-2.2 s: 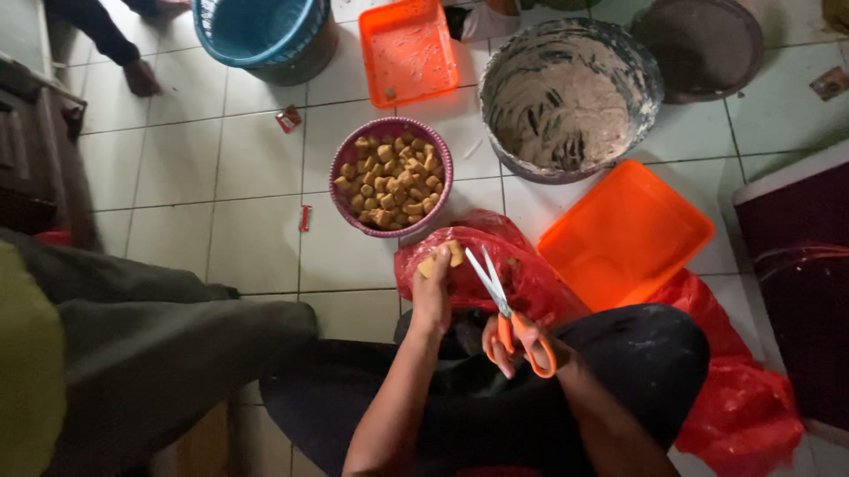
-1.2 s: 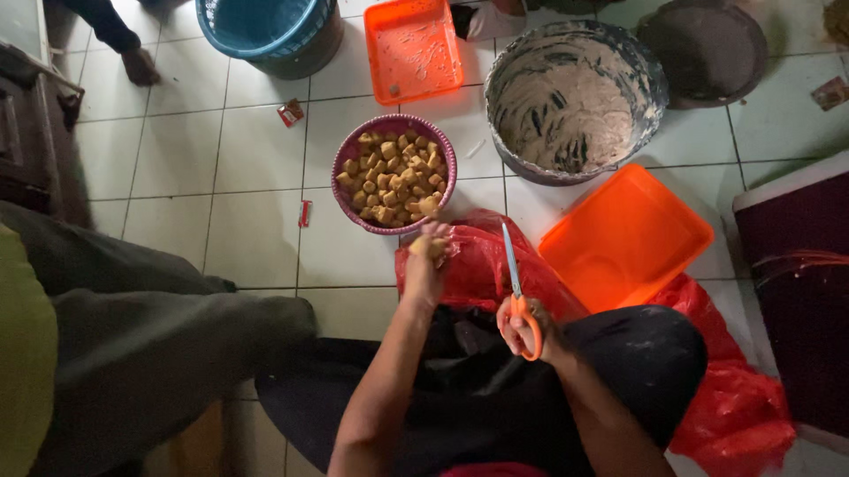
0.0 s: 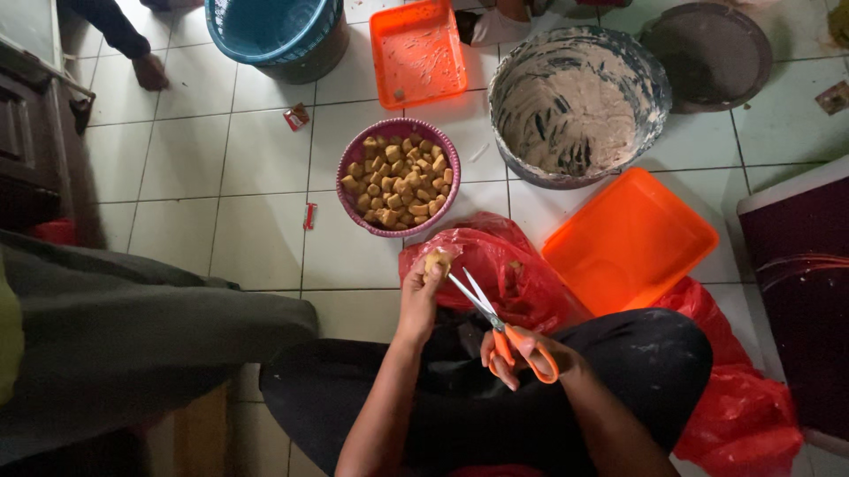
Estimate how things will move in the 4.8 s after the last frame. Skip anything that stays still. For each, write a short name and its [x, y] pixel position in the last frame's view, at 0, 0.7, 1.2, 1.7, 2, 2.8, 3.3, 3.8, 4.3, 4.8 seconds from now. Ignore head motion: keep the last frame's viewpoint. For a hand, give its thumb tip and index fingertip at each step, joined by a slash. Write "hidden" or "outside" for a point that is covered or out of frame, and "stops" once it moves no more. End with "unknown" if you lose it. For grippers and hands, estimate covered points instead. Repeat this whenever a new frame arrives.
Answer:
orange-handled scissors: [499, 326] [518, 303] [499, 321] [502, 324] [500, 321] [538, 311] [535, 312] [522, 303] [502, 317] [506, 320]
fried tofu piece: [436, 264] [416, 208] hidden hidden hidden hidden hidden hidden hidden hidden
fried tofu piece: hidden [438, 244] [450, 252] [456, 261] [479, 287] hidden hidden hidden hidden hidden
fried tofu piece: hidden hidden hidden hidden hidden hidden hidden hidden [452, 256] [476, 280]
left hand: [439, 265]/[450, 259] [436, 231]/[444, 219] [435, 248]/[447, 232] [444, 260]/[463, 253] [469, 284]/[483, 281] [453, 280]/[444, 275] [454, 291]/[447, 287] [452, 287]/[447, 281] [445, 257]/[460, 259] [472, 282]/[479, 283]
right hand: [529, 343]/[487, 364] [523, 321]/[507, 331] [525, 336]/[488, 360] [524, 343]/[491, 359] [501, 345]/[494, 349] [531, 331]/[519, 337] [526, 329]/[520, 339] [513, 317]/[509, 328] [522, 334]/[484, 349] [524, 340]/[493, 356]

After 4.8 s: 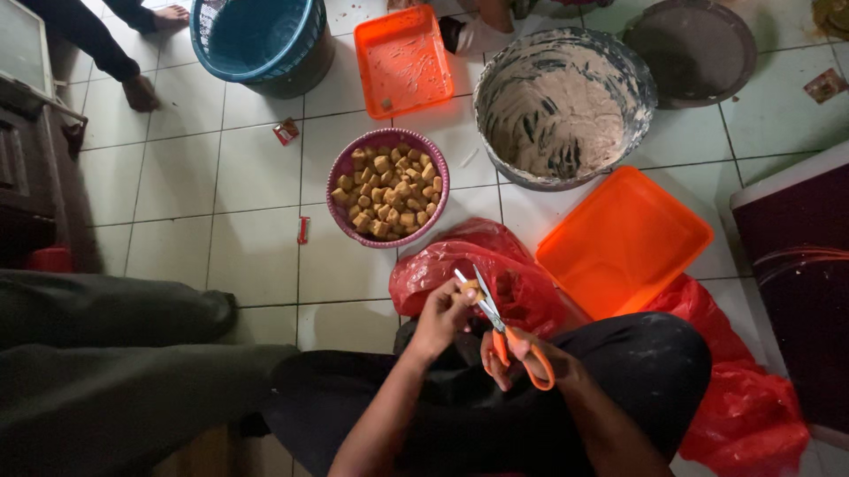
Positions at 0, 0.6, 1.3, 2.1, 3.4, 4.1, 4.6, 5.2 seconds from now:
orange-handled scissors: [500, 327] [516, 295] [507, 313] [504, 329] [500, 334] [528, 300] [567, 306] [556, 298]
fried tofu piece: [470, 288] [492, 283] hidden hidden hidden hidden hidden hidden
fried tofu piece: hidden hidden [454, 260] [476, 294] hidden hidden hidden hidden
fried tofu piece: hidden hidden hidden [458, 311] [462, 279] hidden hidden hidden
left hand: [465, 289]/[473, 290] [490, 278]/[495, 267] [443, 265]/[454, 248] [474, 301]/[480, 287] [461, 283]/[475, 281] [461, 280]/[475, 272] [521, 310]/[521, 306] [497, 317]/[494, 306]
right hand: [519, 347]/[490, 363] [497, 316]/[499, 317] [531, 332]/[485, 340] [531, 354]/[491, 367] [511, 357]/[486, 366] [510, 317]/[505, 319] [546, 311]/[539, 320] [533, 306]/[529, 312]

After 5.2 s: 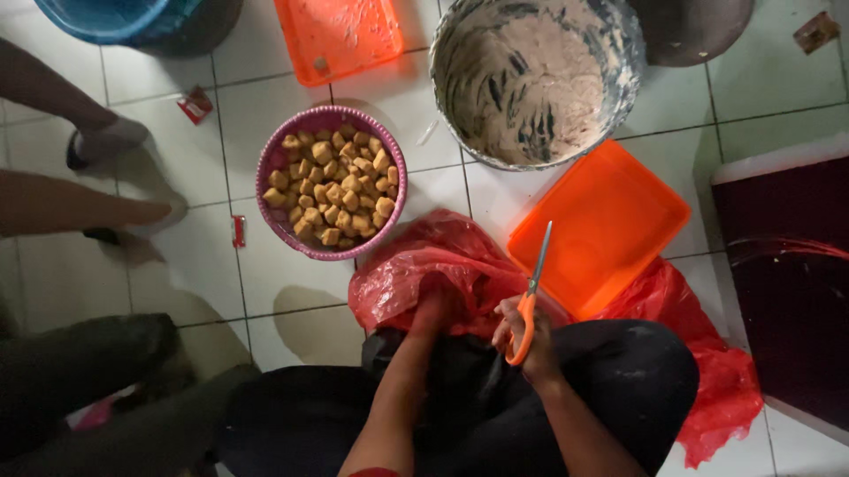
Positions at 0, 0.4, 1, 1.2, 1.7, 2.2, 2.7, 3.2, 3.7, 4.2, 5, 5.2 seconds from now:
orange-handled scissors: [531, 294] [494, 283] [467, 343] [471, 341] [485, 297] [468, 329] [467, 315] [483, 287] [475, 304] [464, 346] [512, 289] [525, 288]
fried tofu piece: hidden [437, 271] [384, 263] [408, 274] [362, 219] hidden hidden hidden hidden hidden hidden hidden
fried tofu piece: hidden hidden [397, 287] [418, 299] [388, 252] [409, 255] [430, 284] hidden hidden hidden hidden hidden
left hand: [467, 302]/[463, 289] [447, 271]/[445, 261] [373, 272]/[402, 256] [404, 285]/[428, 274] [376, 228]/[389, 221] [394, 255]/[417, 255] [426, 286]/[436, 291] [448, 279]/[447, 251] [413, 278]/[424, 272] [404, 287]/[414, 278] [401, 237]/[401, 223] [457, 283]/[455, 275]
right hand: [507, 305]/[502, 309] [479, 310]/[483, 290] [502, 372]/[447, 361] [506, 374]/[453, 361] [497, 328]/[467, 314] [509, 360]/[448, 345] [478, 343]/[460, 327] [470, 316]/[469, 302] [490, 337]/[461, 318] [494, 379]/[449, 359] [508, 315]/[490, 301] [521, 312]/[504, 299]

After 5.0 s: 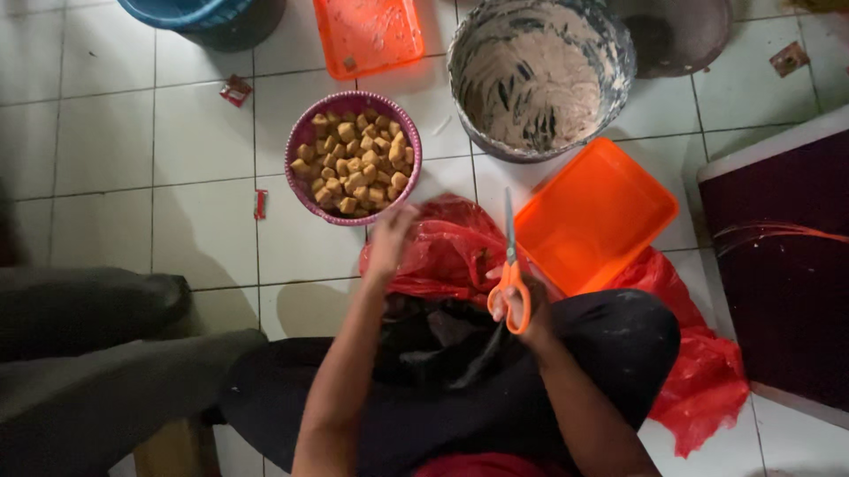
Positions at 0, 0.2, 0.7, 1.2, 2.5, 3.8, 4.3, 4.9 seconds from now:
orange-handled scissors: [512, 264] [524, 262] [509, 277] [502, 270] [471, 295] [525, 272] [507, 264] [475, 293]
fried tofu piece: hidden hidden hidden [463, 267] [446, 267] hidden hidden hidden
left hand: [411, 215]/[412, 204] [460, 269]/[458, 263] [479, 278]/[464, 258] [479, 262]/[481, 258] [444, 270]/[437, 252] [465, 279]/[461, 269] [449, 263]/[447, 258] [408, 220]/[407, 211]
right hand: [507, 286]/[491, 277] [520, 282]/[504, 274] [506, 298]/[493, 291] [501, 293]/[486, 285] [490, 298]/[464, 306] [519, 289]/[504, 285] [499, 283]/[489, 280] [500, 317]/[461, 315]

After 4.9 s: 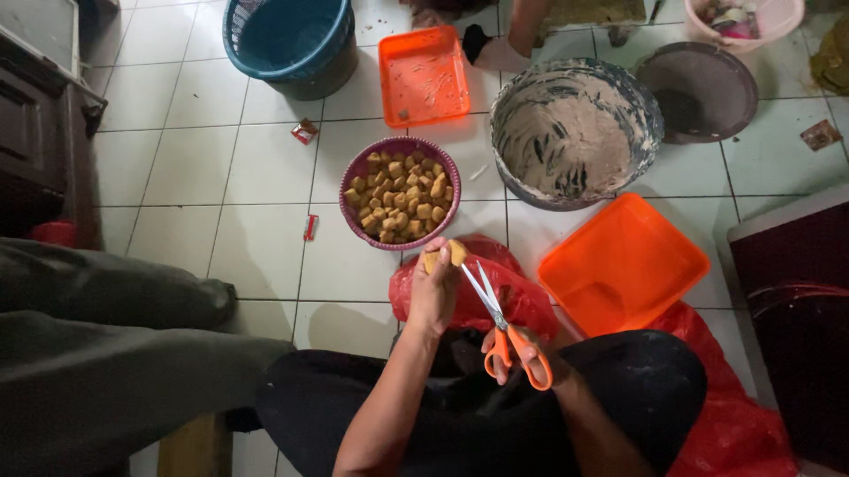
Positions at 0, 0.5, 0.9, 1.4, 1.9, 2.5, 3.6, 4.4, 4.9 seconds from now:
orange-handled scissors: [501, 325] [500, 330] [520, 315] [493, 333] [499, 331] [529, 304] [719, 329] [711, 315] [704, 311]
fried tofu piece: [456, 252] [466, 285] [429, 212] hidden hidden hidden hidden hidden hidden
fried tofu piece: [431, 262] [442, 288] [391, 227] [448, 257] [475, 294] hidden hidden hidden hidden
left hand: [445, 249]/[444, 242] [468, 289]/[460, 269] [399, 212]/[399, 202] [434, 252]/[444, 235] [482, 299]/[478, 285] [435, 225]/[412, 203] [520, 325]/[506, 319] [533, 334]/[506, 317] [527, 334]/[526, 316]
right hand: [524, 349]/[486, 347] [510, 336]/[491, 340] [519, 333]/[501, 327] [517, 355]/[479, 353] [518, 357]/[479, 350] [527, 320]/[511, 317] [690, 334]/[682, 335] [684, 323]/[677, 319] [679, 317]/[672, 312]

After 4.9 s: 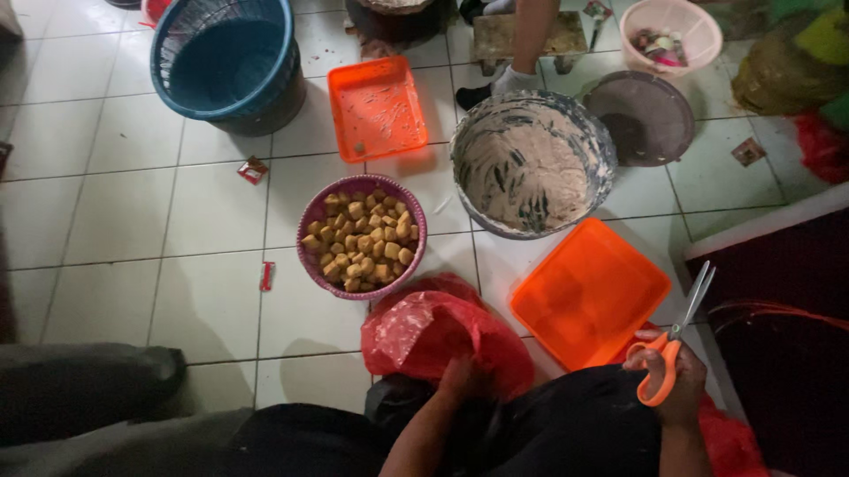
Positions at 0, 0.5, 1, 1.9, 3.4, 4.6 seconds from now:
orange-handled scissors: [673, 335] [517, 358] [505, 383] [508, 370] [520, 362] [528, 364]
fried tofu piece: hidden [443, 295] [444, 314] hidden hidden hidden
fried tofu piece: hidden hidden [454, 342] [425, 293] [425, 309] hidden
left hand: [503, 366]/[500, 346] [436, 301]/[452, 299] [440, 325]/[464, 307] [419, 297]/[417, 271] [425, 315]/[418, 297] [475, 355]/[470, 350]
right hand: [651, 344]/[642, 337] [534, 386]/[506, 379] [537, 415]/[489, 411] [521, 400]/[497, 396] [516, 391]/[509, 389] [525, 388]/[517, 384]

